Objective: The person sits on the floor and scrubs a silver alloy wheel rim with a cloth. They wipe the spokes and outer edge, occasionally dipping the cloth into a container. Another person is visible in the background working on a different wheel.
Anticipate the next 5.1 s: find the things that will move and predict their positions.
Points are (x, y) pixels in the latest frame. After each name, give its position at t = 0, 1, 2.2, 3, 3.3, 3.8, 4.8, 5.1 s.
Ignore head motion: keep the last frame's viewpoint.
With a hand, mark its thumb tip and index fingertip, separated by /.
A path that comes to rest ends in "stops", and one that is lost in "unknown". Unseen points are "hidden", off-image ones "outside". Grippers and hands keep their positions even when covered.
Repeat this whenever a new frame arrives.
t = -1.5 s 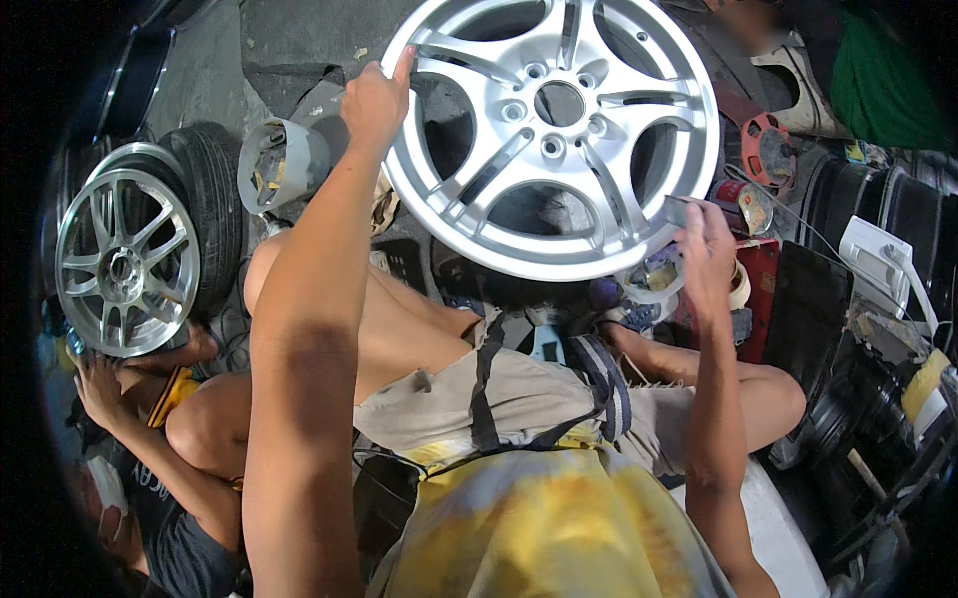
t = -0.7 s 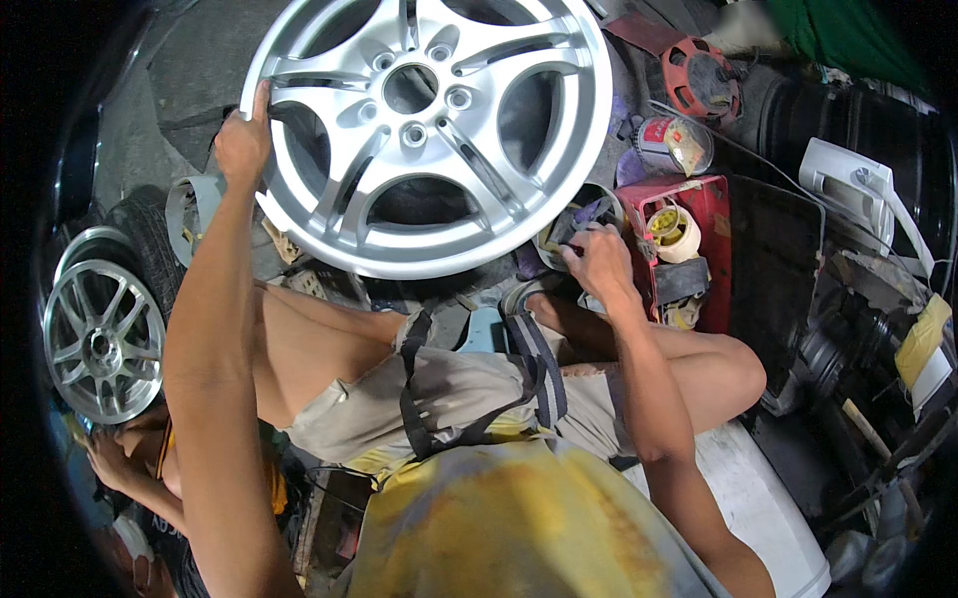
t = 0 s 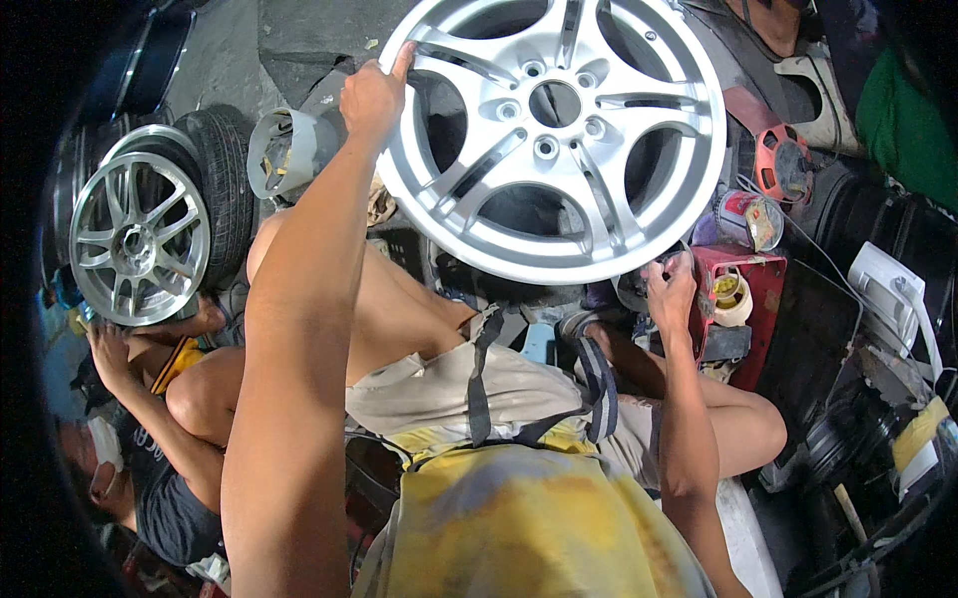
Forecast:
small dark sandpaper piece: (666, 269) (660, 295) (508, 248) (489, 230) (487, 229) (490, 232) (480, 229) (482, 230)
left hand: (415, 47)/(379, 73) (401, 66)/(380, 69) stops
right hand: (656, 265)/(667, 269) (653, 300)/(653, 287) (509, 253)/(506, 244) (495, 234)/(488, 231) (493, 233)/(490, 231) (496, 236)/(490, 233) (501, 241)/(486, 232) (503, 240)/(495, 237)

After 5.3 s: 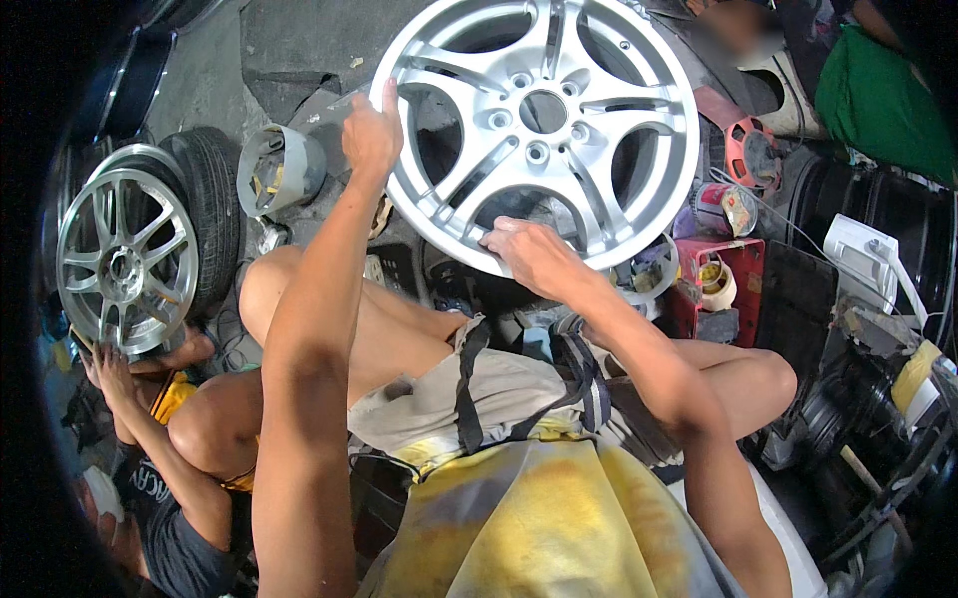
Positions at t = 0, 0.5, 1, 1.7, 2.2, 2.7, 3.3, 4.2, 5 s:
small dark sandpaper piece: (486, 239) (487, 227) (486, 229) (494, 243) (478, 234) (474, 234) (568, 222) (559, 230) (602, 230)
small beige wiping cloth: hidden hidden hidden hidden hidden hidden (458, 224) (471, 227) (432, 209)
left hand: (393, 80)/(367, 102) (395, 79)/(370, 102) (397, 80)/(371, 101) (394, 79)/(371, 102) (391, 81)/(360, 96) (389, 82)/(358, 100) (500, 252)/(505, 225) (539, 299)/(511, 247) (443, 260)/(444, 253)
right hand: (503, 246)/(493, 242) (501, 230)/(490, 224) (496, 231)/(491, 229) (500, 243)/(491, 241) (487, 238)/(480, 239) (482, 240)/(474, 240) (568, 229)/(568, 216) (554, 233)/(556, 223) (586, 240)/(594, 235)

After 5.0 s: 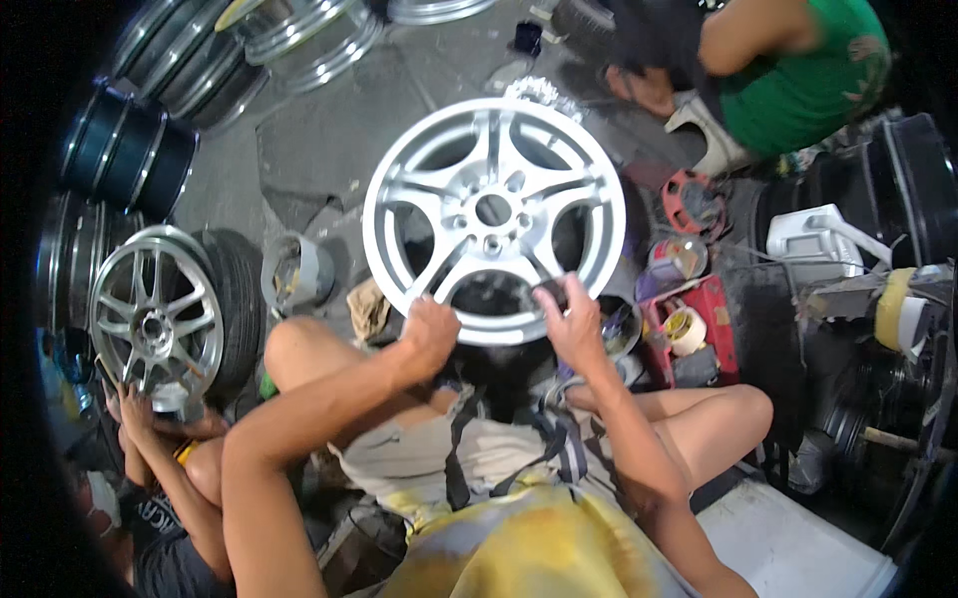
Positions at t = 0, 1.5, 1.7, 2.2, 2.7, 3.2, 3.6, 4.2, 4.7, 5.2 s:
small dark sandpaper piece: (551, 293) (474, 319) (463, 320) (463, 320) (467, 322) (458, 317) (463, 318) (472, 324) (458, 316) (468, 316)
left hand: (435, 343)/(436, 337) (394, 230)/(386, 224) (375, 195)/(348, 199) (391, 201)/(370, 216) (392, 200)/(372, 214) (392, 198)/(374, 209) stops
right hand: (539, 303)/(546, 299) (472, 321)/(470, 316) (468, 325)/(465, 321) (466, 323)/(466, 323) (474, 323)/(470, 318) (467, 322)/(464, 318) (470, 325)/(470, 323) (475, 325)/(471, 323) (468, 323)/(467, 324) (474, 322)/(479, 326)

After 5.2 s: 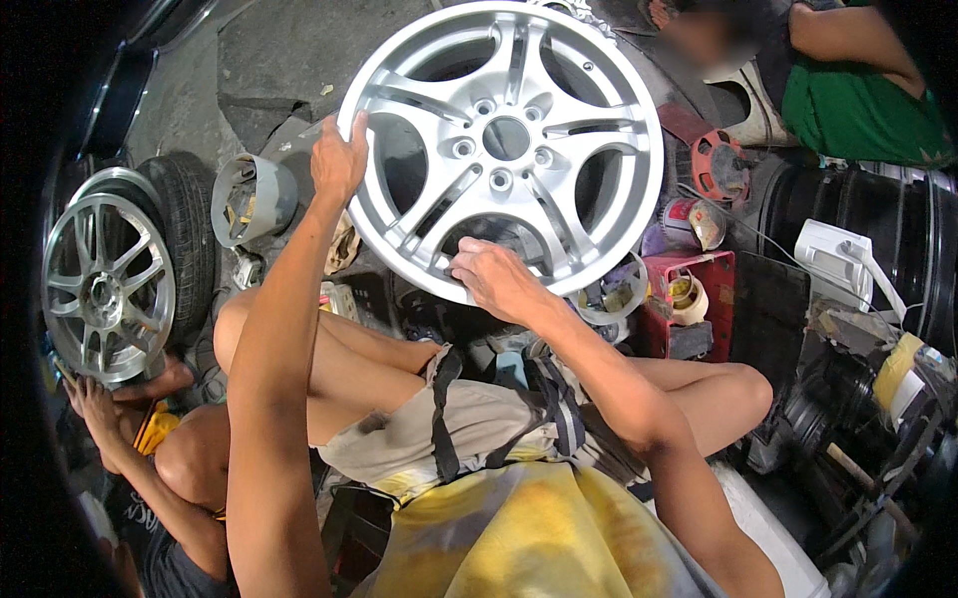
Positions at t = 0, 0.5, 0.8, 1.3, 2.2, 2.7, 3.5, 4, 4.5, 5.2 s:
small dark sandpaper piece: (455, 265) (448, 259) (451, 261) (446, 258) (697, 267) (678, 292) (667, 280) stops
small beige wiping cloth: hidden hidden hidden hidden (419, 229) (422, 238) (427, 256) (401, 246) (441, 244) (399, 266)
left hand: (364, 114)/(336, 122) (367, 112)/(340, 119) (369, 111)/(344, 119) (367, 117)/(341, 124) (431, 270)/(442, 257) (409, 240)/(425, 227) (441, 265)/(430, 251) (445, 285)/(450, 264) (429, 259)/(420, 254) (415, 249)/(396, 263)
right hand: (461, 272)/(467, 277) (454, 266)/(454, 267) (459, 268)/(458, 267) (451, 262)/(451, 263) (694, 277)/(692, 267) (681, 302)/(679, 291) (669, 288)/(668, 279) stops

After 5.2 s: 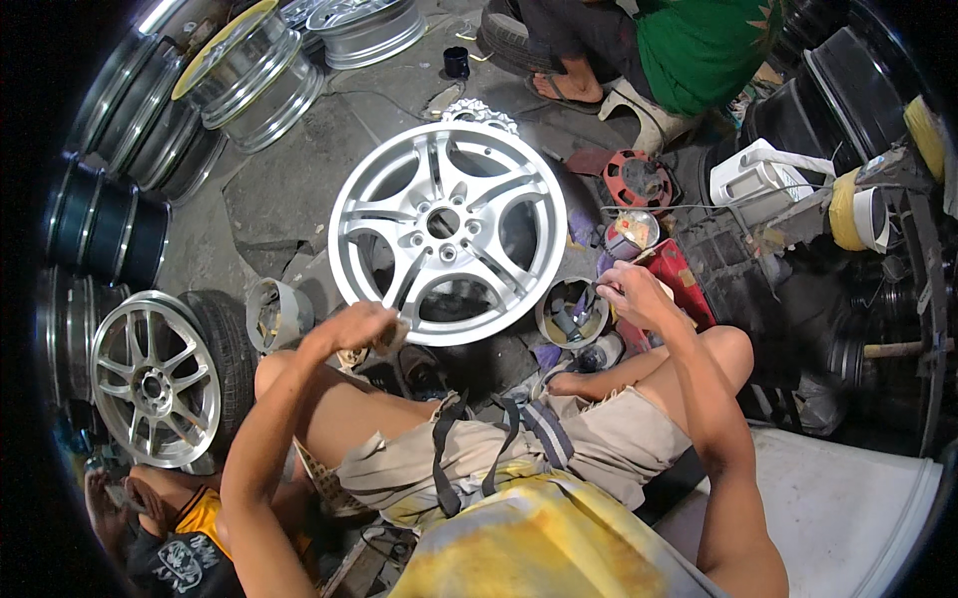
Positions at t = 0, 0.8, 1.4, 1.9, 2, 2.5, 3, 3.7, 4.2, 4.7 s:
small dark sandpaper piece: (602, 284) (685, 257) (686, 267) (671, 255) (677, 259) (695, 268) (691, 258) (700, 275) (698, 270) (694, 269)
small beige wiping cloth: (389, 335) (413, 332) (425, 344) (439, 357) (457, 360) hidden hidden hidden hidden (379, 242)
left hand: (396, 318)/(388, 335) (403, 347)/(416, 325) (411, 329)/(410, 324) (478, 352)/(466, 359) (485, 368)/(480, 365) (489, 426)/(487, 420) (503, 421)/(514, 406) (498, 410)/(499, 403) (512, 418)/(513, 406) (397, 237)/(373, 245)
right hand: (604, 290)/(605, 285) (683, 258)/(685, 253) (683, 267)/(686, 260) (669, 255)/(673, 252) (674, 257)/(677, 253) (690, 264)/(694, 262) (685, 254)/(688, 253) (695, 269)/(698, 268) (693, 263)/(697, 265) (688, 263)/(692, 266)

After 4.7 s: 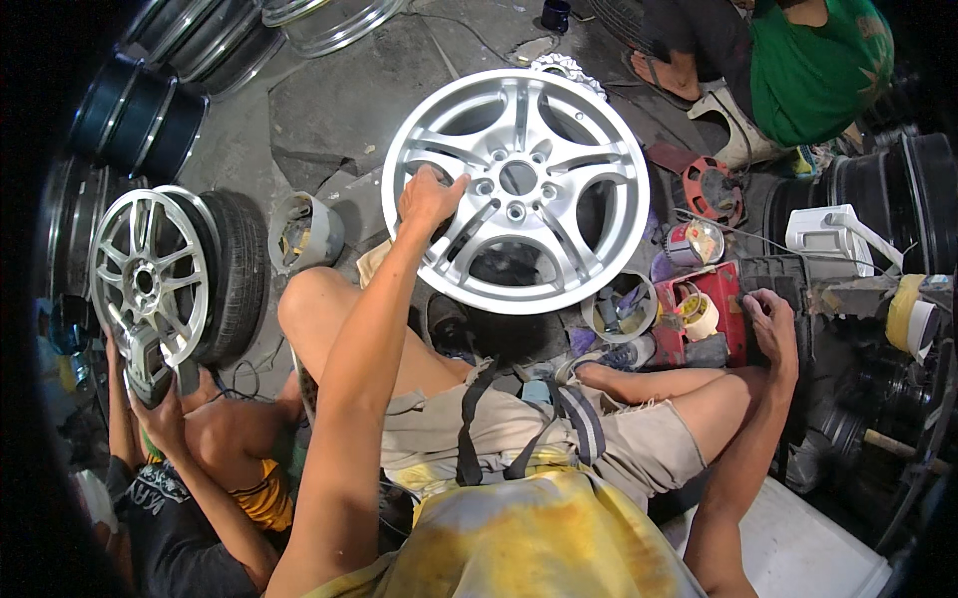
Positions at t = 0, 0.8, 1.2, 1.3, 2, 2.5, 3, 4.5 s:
small beige wiping cloth: (445, 179) hidden hidden hidden (564, 144) (579, 157) (578, 159) hidden
left hand: (467, 180)/(436, 182) (475, 185)/(438, 186) (476, 185)/(472, 178) (476, 193)/(471, 190) (567, 119)/(568, 133) (580, 132)/(552, 125) (597, 130)/(591, 136) (413, 147)/(395, 149)
right hand: (750, 298)/(751, 300) (751, 302)/(753, 304) (752, 302)/(753, 306) (752, 305)/(754, 307) (758, 311)/(759, 314) (761, 317)/(760, 324) (768, 307)/(762, 318) (581, 239)/(582, 242)

